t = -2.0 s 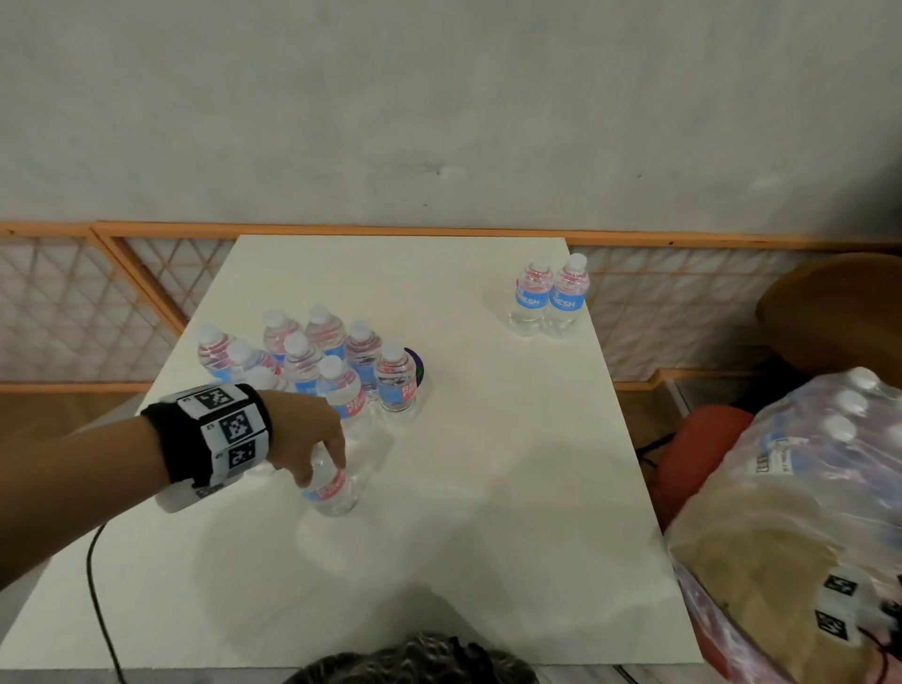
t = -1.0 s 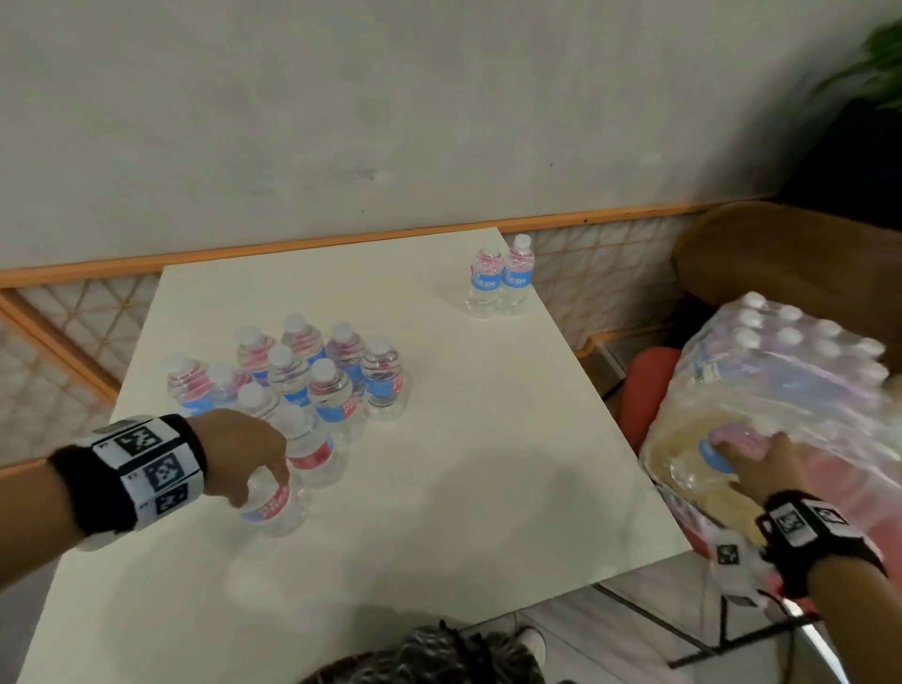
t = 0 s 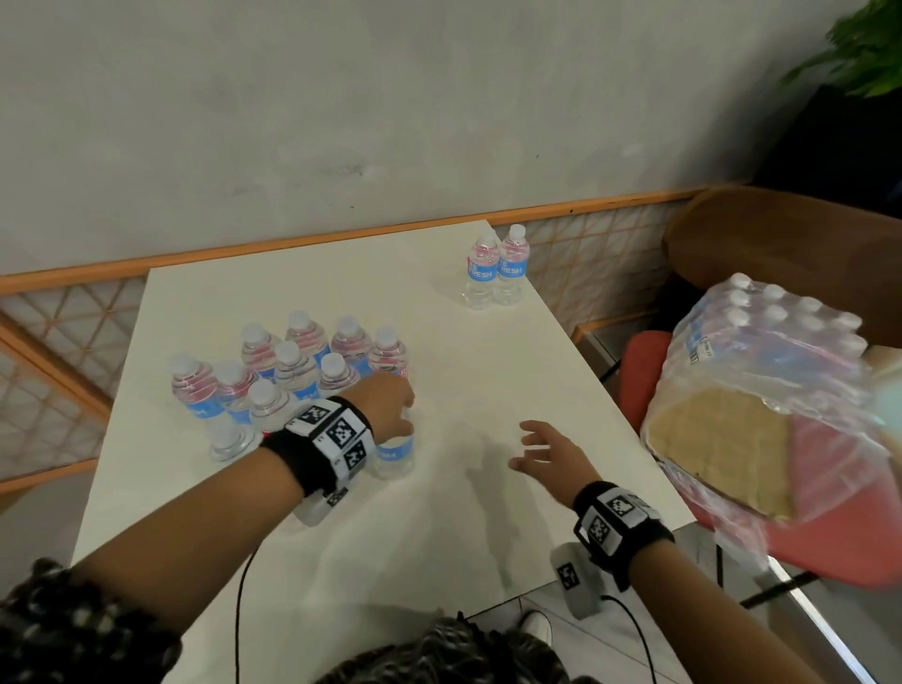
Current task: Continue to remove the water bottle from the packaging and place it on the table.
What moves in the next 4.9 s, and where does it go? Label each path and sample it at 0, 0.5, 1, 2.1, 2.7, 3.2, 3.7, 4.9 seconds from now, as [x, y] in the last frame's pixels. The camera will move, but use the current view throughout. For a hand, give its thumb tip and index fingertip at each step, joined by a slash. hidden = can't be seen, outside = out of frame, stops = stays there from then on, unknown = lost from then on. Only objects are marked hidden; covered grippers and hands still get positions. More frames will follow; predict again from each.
small water bottle: [393, 447] [378, 435] [362, 423] stops
small water bottle: hidden hidden hidden [752, 400] [581, 450] [403, 410] hidden hidden
clear plastic bottle packaging with cardboard base: [758, 406] [758, 406] [780, 391] [792, 381] [771, 392] [771, 392] [771, 392] [789, 378]
left hand: [414, 421]/[409, 397] [460, 388]/[444, 370] [692, 432]/[704, 414] [700, 428]/[718, 404] [593, 452]/[607, 415] [396, 389]/[408, 370] [453, 366]/[452, 357] [737, 393]/[750, 376]
right hand: [509, 462]/[518, 430] [660, 443]/[663, 432] [735, 421]/[740, 418] [737, 400]/[742, 412] [590, 440]/[585, 421] [647, 395]/[656, 373] [675, 383]/[688, 376] [786, 384]/[781, 383]

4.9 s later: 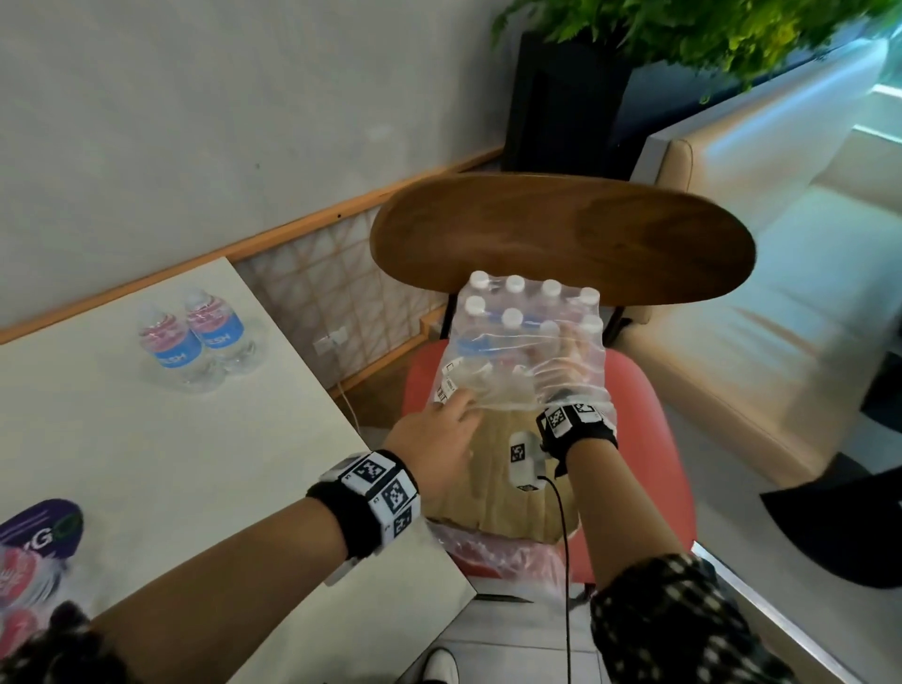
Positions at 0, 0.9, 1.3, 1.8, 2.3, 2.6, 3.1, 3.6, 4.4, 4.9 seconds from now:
small water bottle: [550, 346] [470, 459] [450, 476] [401, 482] [174, 538] [107, 574] [97, 586] [82, 619] hidden hidden
small water bottle: [512, 336] [512, 336] [502, 384] [488, 460] outside outside outside stops
small water bottle: hidden hidden hidden hidden hidden hidden hidden hidden [570, 371] [590, 341]
clear plastic bottle packaging with cardboard base: [514, 409] [517, 410] [519, 411] [507, 422] [479, 456] [479, 456] [479, 456] [479, 456] [508, 439] [520, 417]
left hand: [466, 445]/[481, 414] [490, 457]/[487, 409] [482, 442]/[478, 403] [385, 489]/[370, 460] [138, 559]/[123, 527] [28, 614]/[61, 561] [13, 605]/[59, 559] outside/[69, 600] [452, 485]/[479, 459] [474, 408]/[502, 361]

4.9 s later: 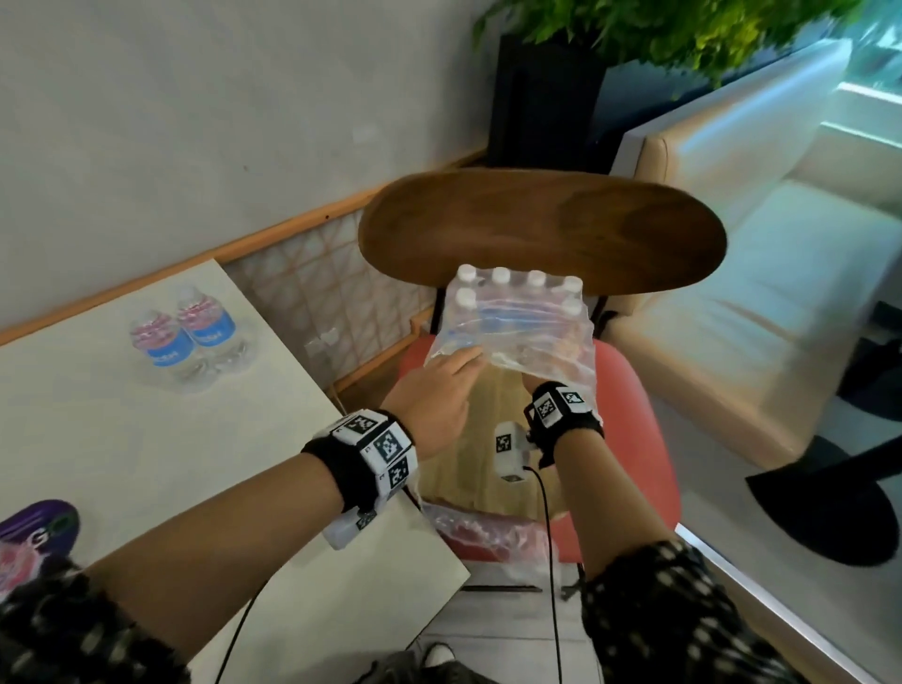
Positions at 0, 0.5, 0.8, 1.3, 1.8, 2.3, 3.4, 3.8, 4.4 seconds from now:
small water bottle: [571, 324] [540, 338] [453, 406] [449, 409] [449, 403] [446, 409] [91, 608] [30, 637] outside
small water bottle: [465, 317] [465, 317] [465, 317] [465, 317] [464, 321] hidden [180, 681] outside outside
clear plastic bottle packaging with cardboard base: [507, 402] [509, 395] [503, 386] [500, 396] [498, 395] [499, 402] [491, 420] stops
left hand: [462, 392]/[488, 346] [463, 400]/[477, 386] [471, 401]/[466, 368] [473, 385]/[475, 360] [455, 387]/[471, 363] [447, 386]/[458, 368] [158, 547]/[129, 526] [71, 599]/[94, 533] outside/[20, 495]
right hand: [526, 407]/[531, 360] [520, 400]/[528, 368] [452, 422]/[460, 408] [475, 386]/[482, 371] [458, 348]/[448, 350] [483, 371]/[491, 376] outside outside/[113, 632] [112, 627]/[192, 574]

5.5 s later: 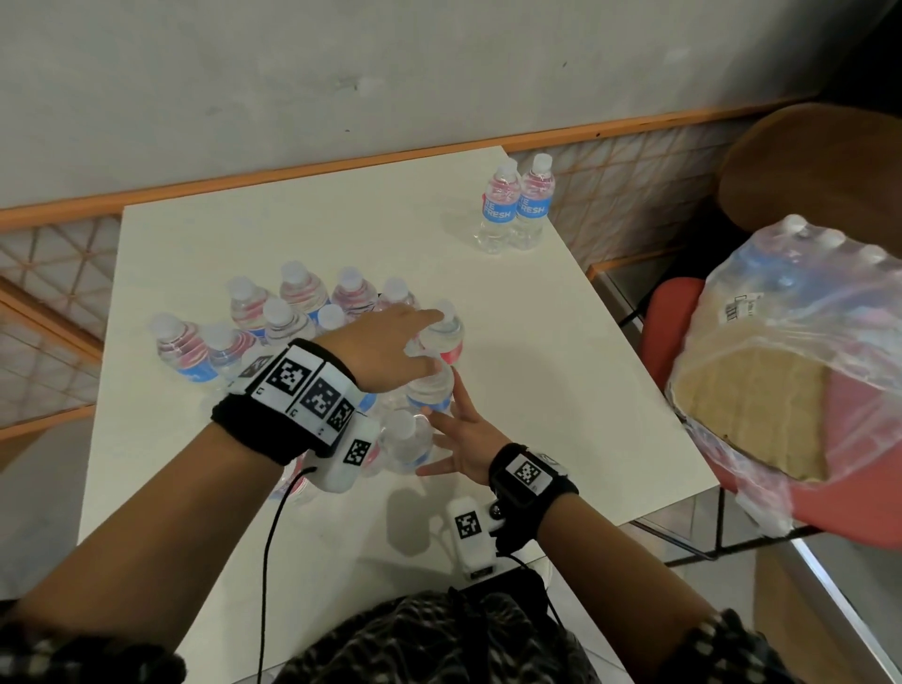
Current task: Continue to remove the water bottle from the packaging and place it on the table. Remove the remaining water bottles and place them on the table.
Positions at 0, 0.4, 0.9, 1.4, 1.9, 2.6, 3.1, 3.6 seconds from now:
small water bottle: [430, 388] [412, 398] stops
small water bottle: [443, 333] [443, 333] [438, 353] [431, 364] hidden hidden hidden hidden
small water bottle: [406, 439] [389, 449] stops
clear plastic bottle packaging with cardboard base: [785, 367] [785, 367] [785, 367] [785, 367] [785, 367] [812, 359] [845, 339] [831, 347]
left hand: [440, 361]/[441, 309] [461, 305]/[456, 272] [456, 338]/[457, 322] [439, 348]/[457, 344] [594, 372]/[585, 353] [780, 338]/[779, 324] [770, 320]/[791, 309] [764, 349]/[766, 321]
right hand: [419, 415]/[447, 370] [404, 419]/[435, 379] [414, 439]/[431, 391] [393, 437]/[407, 392] [568, 430]/[564, 409] [781, 348]/[788, 350] unknown

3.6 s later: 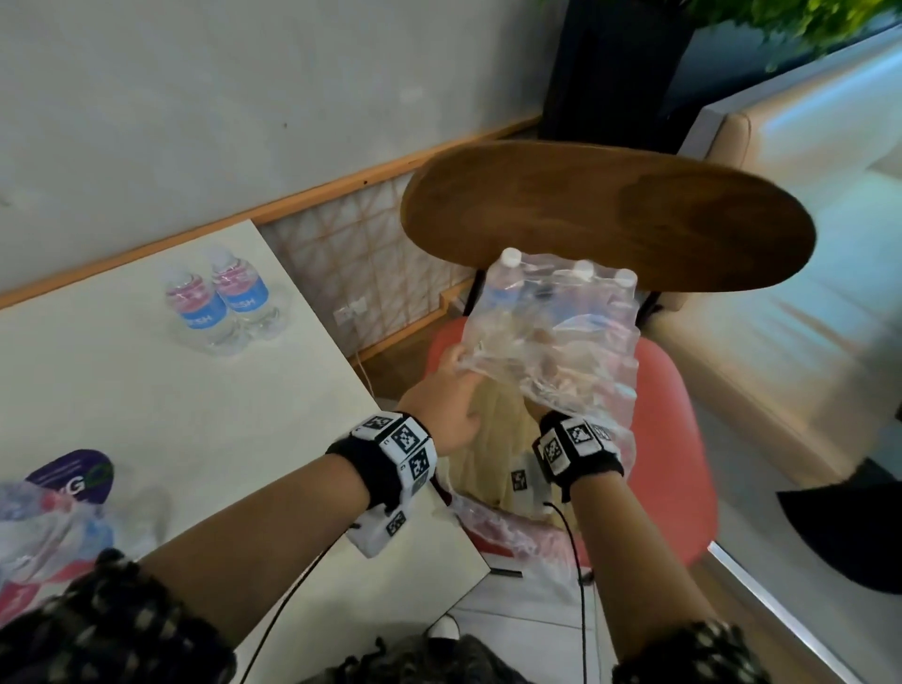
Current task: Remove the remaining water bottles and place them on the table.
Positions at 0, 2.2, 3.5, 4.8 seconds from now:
small water bottle: hidden [465, 429] [126, 529] hidden
small water bottle: [578, 292] hidden [57, 650] hidden
clear plastic bottle packaging with cardboard base: [543, 395] [536, 400] [445, 479] [563, 406]
left hand: [478, 417]/[484, 379] [486, 428]/[480, 408] [65, 517]/[117, 495] [466, 398]/[499, 415]
right hand: [534, 403]/[531, 362] [494, 421]/[503, 392] outside/[54, 610] [552, 434]/[557, 420]

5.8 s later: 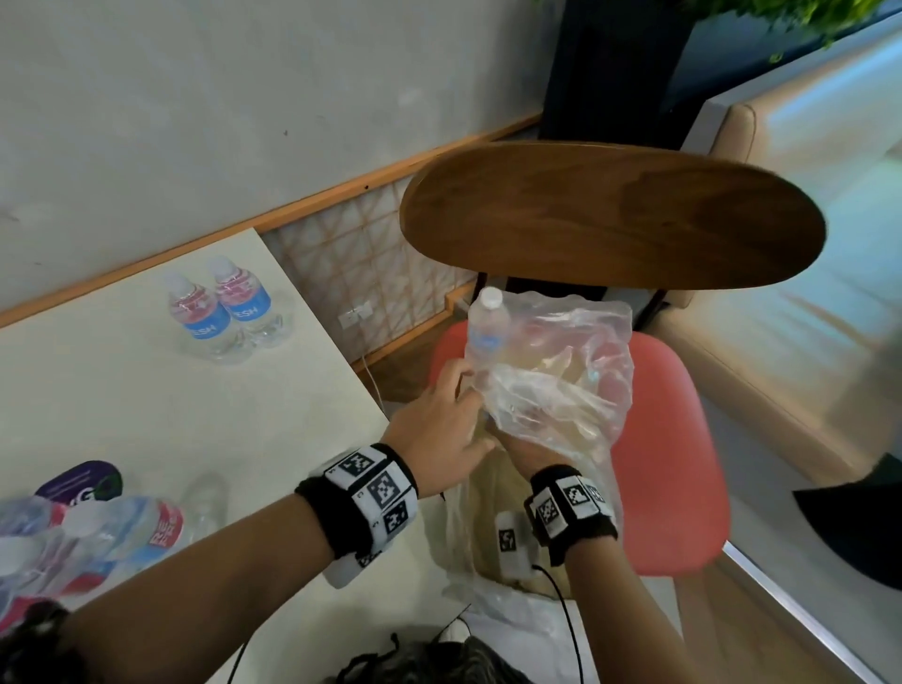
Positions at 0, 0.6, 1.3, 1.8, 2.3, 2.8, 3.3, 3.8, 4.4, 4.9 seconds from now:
small water bottle: hidden [480, 479] [485, 478] [489, 494] [487, 513] [501, 479] [495, 479] [496, 488] [497, 406] [259, 519]
small water bottle: [488, 326] [488, 326] hidden hidden [547, 413] [545, 465] [552, 493] [554, 502] [583, 442] [344, 571]
clear plastic bottle packaging with cardboard base: [543, 437] [541, 440] [543, 450] [545, 457] [563, 486] [578, 479] [580, 481] [582, 476] [581, 427] [581, 427]
left hand: [496, 437]/[486, 387] [501, 429]/[482, 391] [522, 437]/[491, 394] [522, 429]/[500, 395] [531, 457]/[518, 421] [525, 408]/[517, 381] [475, 401]/[496, 421] [539, 456]/[529, 426] [524, 379]/[505, 365] [300, 481]/[269, 473]
right hand: [481, 429]/[490, 411] [499, 438]/[488, 435] unknown

